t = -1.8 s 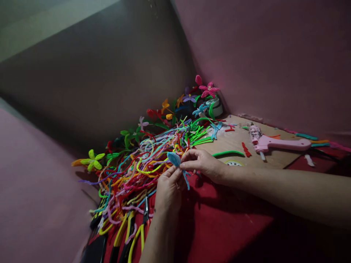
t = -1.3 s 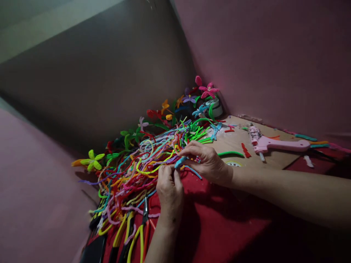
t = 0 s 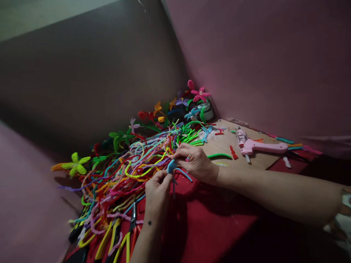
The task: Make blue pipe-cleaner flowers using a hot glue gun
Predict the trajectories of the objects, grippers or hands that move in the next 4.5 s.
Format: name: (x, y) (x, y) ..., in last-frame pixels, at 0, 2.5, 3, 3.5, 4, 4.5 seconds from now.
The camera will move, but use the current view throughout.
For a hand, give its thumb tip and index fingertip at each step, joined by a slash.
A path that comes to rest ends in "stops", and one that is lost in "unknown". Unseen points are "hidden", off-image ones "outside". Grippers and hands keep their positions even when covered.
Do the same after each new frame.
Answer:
blue pipe-cleaner petal: (172, 167) (178, 177) (182, 179) (186, 181) stops
blue pipe-cleaner petal: hidden hidden (164, 162) (173, 160) (176, 160) (177, 160)
blue pipe-cleaner petal: hidden hidden (171, 159) (180, 159) (182, 155) (183, 157)
left hand: (174, 174)/(173, 179) (174, 172)/(174, 177) (177, 169)/(176, 177) (186, 170)/(186, 179) (181, 170)/(182, 180) (179, 166)/(180, 170)

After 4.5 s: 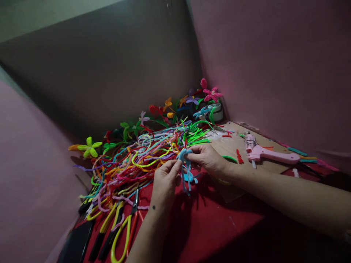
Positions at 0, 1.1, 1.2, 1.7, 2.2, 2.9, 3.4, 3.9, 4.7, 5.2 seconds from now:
pink hot glue gun: (256, 151) (256, 151) (256, 151) (256, 151) (260, 148) (256, 143) (249, 146) (246, 143) (266, 151) (261, 144)
blue pipe-cleaner petal: (182, 156) (164, 162) (164, 162) (167, 162) (165, 163) (172, 162) (170, 164) (168, 165) (168, 168) (168, 164)
blue pipe-cleaner petal: (188, 153) (171, 160) (172, 160) (176, 160) (173, 161) (181, 160) (179, 161) stops
left hand: (183, 161)/(183, 165) (174, 166)/(172, 169) (174, 166)/(172, 168) (179, 167)/(175, 166) (177, 168)/(174, 163) (182, 166)/(179, 169) (181, 167)/(178, 168) (179, 167)/(176, 167) (179, 170)/(177, 173) (179, 167)/(177, 169)
right hand: (184, 156)/(184, 160) (212, 145)/(203, 143) (236, 146)/(223, 139) (272, 155)/(258, 146) (266, 152)/(251, 135) (264, 148)/(250, 134) (254, 150)/(242, 139) (250, 148)/(237, 137) (271, 156)/(263, 143) (261, 151)/(252, 140)

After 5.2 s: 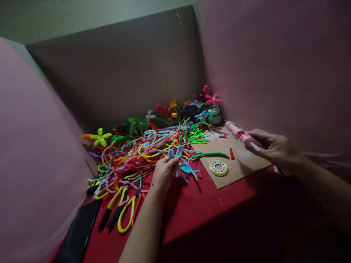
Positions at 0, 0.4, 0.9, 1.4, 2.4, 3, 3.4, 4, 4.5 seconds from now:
pink hot glue gun: (243, 137) (217, 125) (245, 145) (246, 148) (247, 135) (225, 142) (225, 149) (218, 167) (216, 168)
blue pipe-cleaner petal: (171, 154) (180, 153) (192, 151) (194, 153) (187, 147) (183, 150) (186, 150) (190, 152) (189, 153)
blue pipe-cleaner petal: (179, 152) (188, 151) (200, 150) (207, 156) (206, 161) stops
right hand: (246, 146)/(241, 138) (219, 135)/(217, 133) (254, 150)/(245, 142) (257, 153)/(247, 144) (254, 145)/(246, 130) (232, 151)/(218, 147) (230, 154)/(220, 153) (232, 172)/(218, 161) (225, 177)/(215, 162)

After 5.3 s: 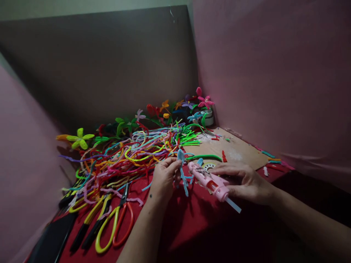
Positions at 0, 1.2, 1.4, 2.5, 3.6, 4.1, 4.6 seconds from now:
pink hot glue gun: (210, 182) (241, 148) (218, 147) (241, 148) (239, 148) (240, 144) (231, 131)
blue pipe-cleaner petal: (181, 156) (175, 156) (175, 155) (169, 157) stops
left hand: (182, 161)/(180, 164) (179, 160)/(175, 161) (179, 160)/(175, 162) (172, 160)/(168, 163) (175, 161)/(173, 163) stops
right hand: (222, 191)/(210, 175) (248, 150)/(242, 148) (226, 152)/(219, 142) (250, 153)/(243, 141) (247, 151)/(242, 141) (247, 149)/(242, 137) (239, 141)/(232, 138)

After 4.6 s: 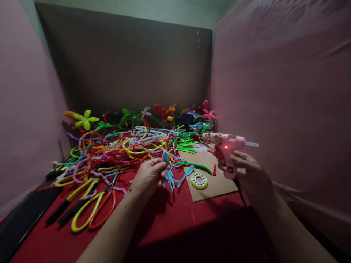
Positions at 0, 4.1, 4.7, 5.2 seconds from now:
pink hot glue gun: (225, 146) (191, 158) stops
blue pipe-cleaner petal: (166, 157) (162, 152) stops
left hand: (169, 163)/(168, 162) (164, 156)/(163, 158) stops
right hand: (230, 157)/(225, 153) (190, 169)/(182, 154) (191, 172)/(184, 158) (191, 172)/(184, 161)

